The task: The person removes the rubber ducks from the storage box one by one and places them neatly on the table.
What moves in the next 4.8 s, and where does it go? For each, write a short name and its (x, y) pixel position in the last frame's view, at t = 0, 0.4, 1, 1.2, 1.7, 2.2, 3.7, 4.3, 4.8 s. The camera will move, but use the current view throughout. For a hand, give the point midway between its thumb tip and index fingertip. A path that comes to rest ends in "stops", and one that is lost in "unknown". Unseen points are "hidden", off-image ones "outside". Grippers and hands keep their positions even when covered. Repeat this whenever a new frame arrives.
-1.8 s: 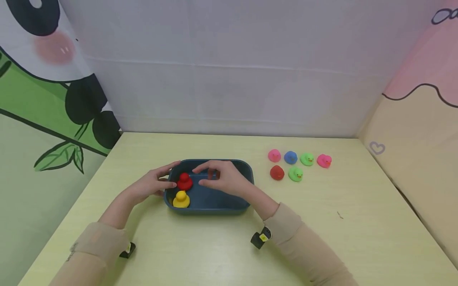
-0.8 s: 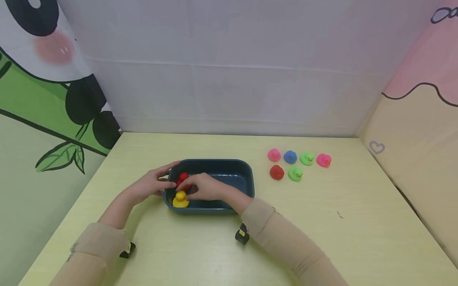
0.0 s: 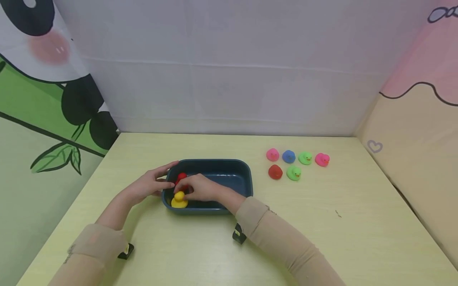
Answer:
yellow rubber duck: (179, 200) (182, 199) (193, 189) (201, 184) (221, 173) (243, 165) (320, 162) (316, 170) (312, 174)
right hand: (173, 196) (175, 195) (189, 183) (196, 178) (217, 168) (240, 160) (317, 160) (314, 167) (310, 172)

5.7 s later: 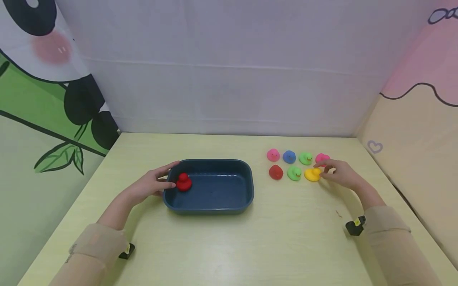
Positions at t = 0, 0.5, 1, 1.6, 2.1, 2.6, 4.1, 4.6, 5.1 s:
right hand: (311, 171) (310, 172) (311, 170) (305, 171) (306, 173) (303, 167) (227, 158) (199, 166) (184, 172)

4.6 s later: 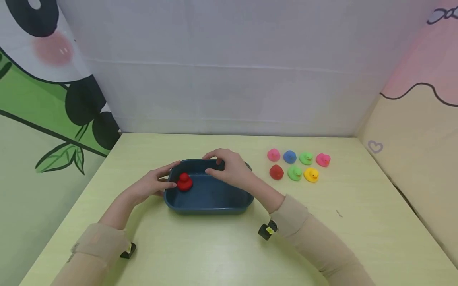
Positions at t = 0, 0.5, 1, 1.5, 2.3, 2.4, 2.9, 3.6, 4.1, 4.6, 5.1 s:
red rubber duck: (185, 182) (185, 182) (185, 182) (185, 183) (188, 187) (188, 187) (196, 184) (216, 166) (239, 152) (268, 143) (301, 141)
right hand: (199, 165) (185, 171) (180, 176) (181, 179) (184, 182) (184, 182) (190, 178) (211, 162) (235, 150) (265, 141) (298, 141)

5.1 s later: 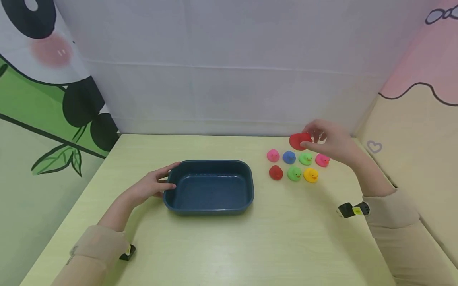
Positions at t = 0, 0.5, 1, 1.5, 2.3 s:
red rubber duck: (300, 141) (323, 152) (331, 163) (331, 172) (330, 176)
right hand: (296, 141) (318, 152) (328, 162) (326, 170) (324, 174)

